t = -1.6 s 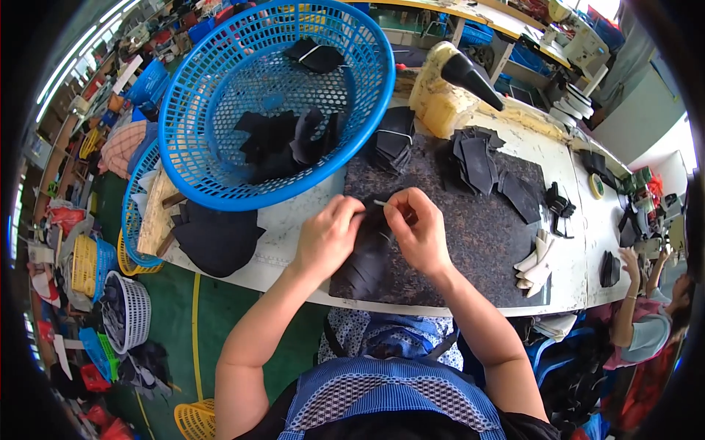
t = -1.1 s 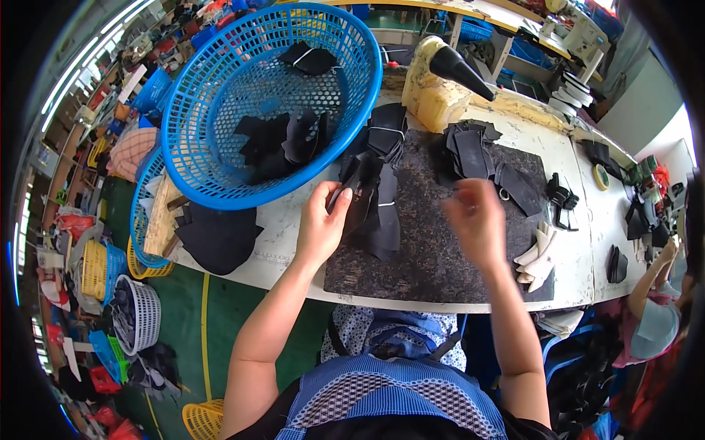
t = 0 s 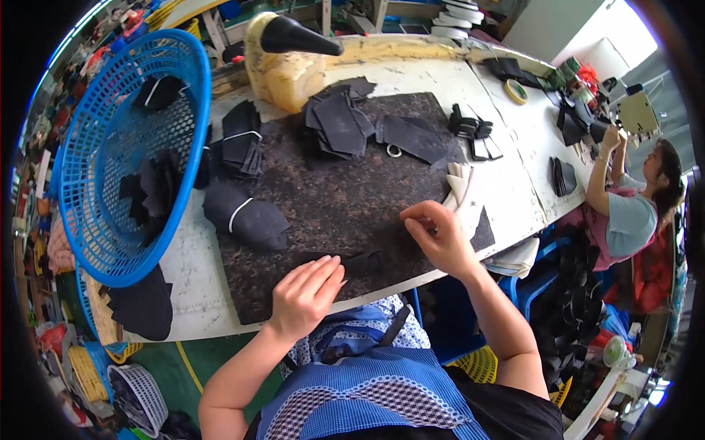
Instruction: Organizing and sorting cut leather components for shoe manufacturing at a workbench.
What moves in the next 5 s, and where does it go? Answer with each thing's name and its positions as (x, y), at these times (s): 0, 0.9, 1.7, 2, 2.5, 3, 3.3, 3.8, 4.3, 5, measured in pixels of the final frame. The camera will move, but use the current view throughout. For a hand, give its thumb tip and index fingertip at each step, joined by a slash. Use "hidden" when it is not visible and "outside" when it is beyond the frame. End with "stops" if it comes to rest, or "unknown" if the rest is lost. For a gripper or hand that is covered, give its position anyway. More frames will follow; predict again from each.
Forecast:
bundle of dark gray rounded lining pieces: (246, 217) (246, 217) (221, 241) (214, 240) stops
small bundle of black leather panels: (203, 163) (203, 163) (203, 163) (213, 161) (220, 184) (303, 193) (301, 189) (286, 190) (275, 192) (275, 192)
dark gray lining piece: (358, 265) (342, 255) (342, 255) (342, 255) (342, 255) (342, 255) (342, 255) (334, 248) (338, 233) (338, 282)
black leather panel: hidden hidden hidden hidden hidden hidden hidden hidden (244, 166) (256, 231)
left hand: (338, 281)/(339, 269) (350, 294)/(348, 286) (215, 228)/(201, 207) (213, 174)/(203, 168) (199, 205)/(208, 206) (298, 227)/(270, 175) (277, 194)/(287, 160) (271, 215)/(265, 187) (244, 183)/(242, 173) (258, 245)/(268, 226)
right hand: (409, 220)/(405, 212) (352, 164)/(346, 128) (347, 224)/(337, 206) (343, 235)/(335, 218) (297, 215)/(294, 190) (320, 193)/(325, 187) (416, 115)/(428, 116) (367, 265)/(362, 250) (369, 242)/(367, 236) (377, 281)/(366, 274)

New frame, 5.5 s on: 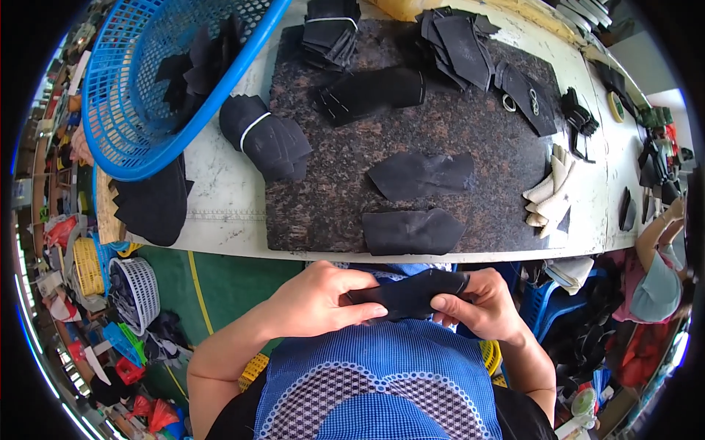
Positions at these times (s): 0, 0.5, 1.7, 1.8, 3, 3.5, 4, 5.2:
dark gray scuffed lining piece: (421, 175) (421, 175) (421, 175) (421, 175) (421, 175) (421, 175) (402, 169) (408, 215)
black leather panel: (408, 295) (410, 243) (402, 240) (404, 238) (412, 229) (412, 229) (412, 229) hidden
glossy black leather panel: hidden hidden hidden hidden hidden (508, 152) (399, 272) (406, 242)
left hand: (379, 317)/(376, 301) (386, 249)/(368, 264) (377, 241)/(358, 260) (380, 242)/(361, 252) (337, 125)/(331, 117) (382, 164)/(382, 136) (379, 283)/(389, 269) (370, 246)/(377, 228)
right hand: (427, 308)/(428, 306) (439, 248)/(455, 248) (434, 240)/(458, 244) (434, 239)/(458, 243) (396, 95)/(384, 67) (522, 159)/(523, 149) (443, 169)/(462, 123) (439, 241)/(458, 258)

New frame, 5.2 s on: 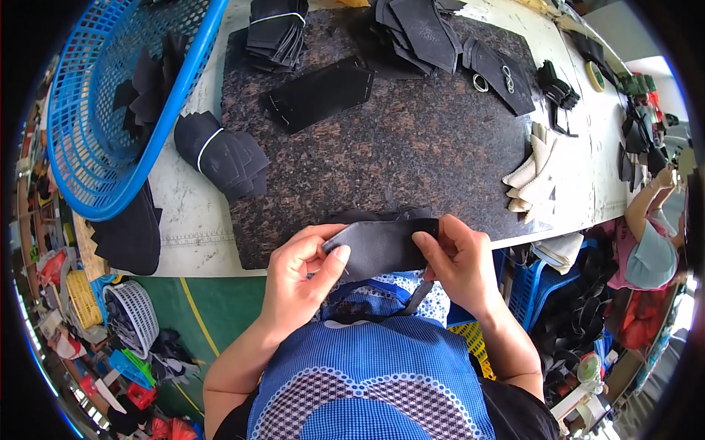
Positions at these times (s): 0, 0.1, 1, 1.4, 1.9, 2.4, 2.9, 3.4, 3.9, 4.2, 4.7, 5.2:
bundle of dark gray rounded lining pieces: (221, 155) (221, 155) (221, 155) (221, 155) (241, 144) (248, 209) (237, 164) (251, 173) (265, 168) (236, 172) stops
glossy black leather panel: (380, 245) (377, 245) (378, 239) (413, 239) (376, 237) stops
large white rubber band: hidden hidden hidden hidden (228, 131) (267, 203) (496, 87) stops
left hand: (344, 252)/(349, 232) (343, 252)/(336, 252) (342, 241)/(322, 252) (395, 291)/(403, 226) (220, 155)/(195, 143) (238, 191)/(254, 174) (208, 181)/(218, 162) (259, 209)/(242, 187) (204, 169)/(220, 171) (223, 207)/(214, 202) (163, 2)/outside outside
right hand: (417, 238)/(439, 252) (413, 239)/(435, 250) (414, 239)/(430, 247) (429, 236)/(446, 243) (257, 151)/(235, 118) (271, 216)/(265, 201) (503, 129)/(512, 127) (382, 129)/(384, 123) (386, 161)/(386, 156) (376, 120)/(376, 113) (429, 107)/(429, 102) (230, 28)/outside

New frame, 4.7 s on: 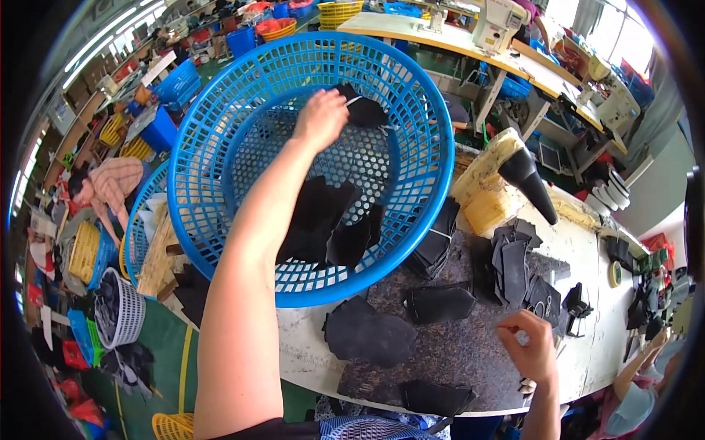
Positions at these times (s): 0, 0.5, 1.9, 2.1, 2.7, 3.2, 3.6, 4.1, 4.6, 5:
bundle of dark gray curved lining pieces: (361, 109) (453, 250) (503, 344) (506, 344) (514, 350) (510, 357) (519, 347) (516, 341) (512, 349) (501, 340)
thin stack of black curved pieces: hidden hidden hidden hidden hidden hidden hidden hidden (519, 308) (507, 292)
left hand: (340, 113)/(345, 104) (422, 189)/(433, 194) (427, 300)/(432, 279) (441, 312)/(449, 297) (483, 355)/(490, 347) (508, 343)/(520, 330) (501, 342)/(501, 332) (498, 343)/(503, 333) (503, 324)/(504, 307) (494, 304)/(499, 294)
right hand: (502, 332)/(503, 329) (464, 290)/(481, 267) (507, 354)/(516, 349) (510, 351)/(518, 348) (555, 349)/(559, 347) (515, 358)/(521, 352) (535, 367)/(539, 364) (518, 357)/(522, 351) (531, 349)/(542, 338) (510, 351)/(518, 339)

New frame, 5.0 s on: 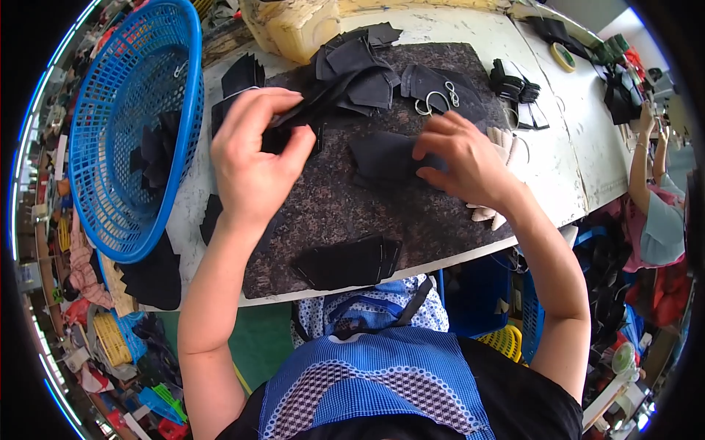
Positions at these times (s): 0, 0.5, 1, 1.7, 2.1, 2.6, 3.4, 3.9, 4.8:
bundle of dark gray curved lining pieces: (391, 159) (407, 176) (407, 176) (383, 173) (368, 171) stops
thin stack of black curved pieces: (331, 97) (342, 113) (340, 157) (484, 136) (453, 161) stops
black leather panel with white marks: hidden hidden hidden hidden hidden hidden (355, 333) (347, 266) (361, 262)
left hand: (298, 118)/(289, 103) (328, 126)/(333, 95) (351, 174)/(346, 144) (356, 179)/(382, 158) (332, 212)/(346, 188) (270, 175)/(270, 164) (343, 338)/(344, 325) (328, 277)/(321, 293) (336, 259)/(336, 233)
right hand: (427, 169)/(426, 149) (410, 142)/(416, 141) (364, 138)/(371, 123) (484, 142)/(480, 148) (471, 190)/(480, 186) (437, 209)/(447, 205) (389, 335)/(388, 319) (386, 243)/(401, 247) (385, 170)/(389, 160)

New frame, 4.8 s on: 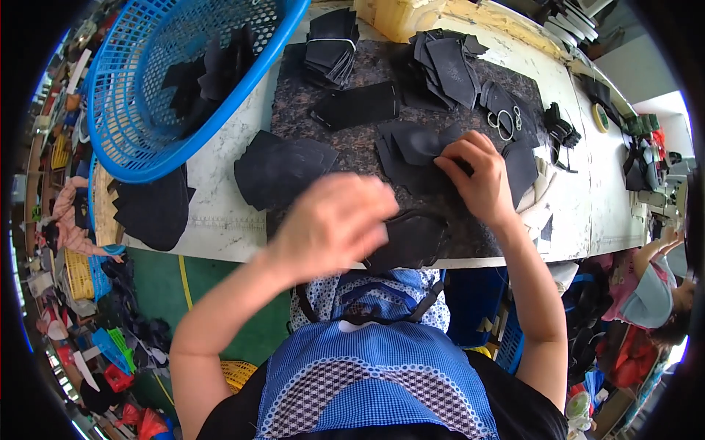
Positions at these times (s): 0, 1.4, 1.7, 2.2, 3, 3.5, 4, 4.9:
stack of paired leather and lining panels: hidden (386, 245) (406, 242) (400, 246) (407, 178) (436, 143) (528, 61) (513, 62)
thick banded bundle of black leather panels: (332, 48) (332, 48) (332, 48) (332, 48) (332, 48) (332, 48) (332, 48) (357, 47)
large white rubber band: (504, 124) (504, 124) (504, 124) (504, 124) (475, 189) (417, 149) (537, 60) hidden
left hand: (380, 234)/(391, 207) (363, 245)/(337, 265) (388, 254)/(395, 209) (386, 266)/(395, 230) (410, 195)/(410, 176) (425, 165)/(417, 133) (301, 101)/(300, 81) (342, 75)/(315, 44)
right hand: (443, 162)/(450, 154) (425, 240)/(439, 244) (432, 237)/(451, 215) (409, 266)/(421, 236) (528, 142)/(509, 153) (438, 231)/(441, 178) (546, 56)/(546, 66) (471, 92)/(468, 89)

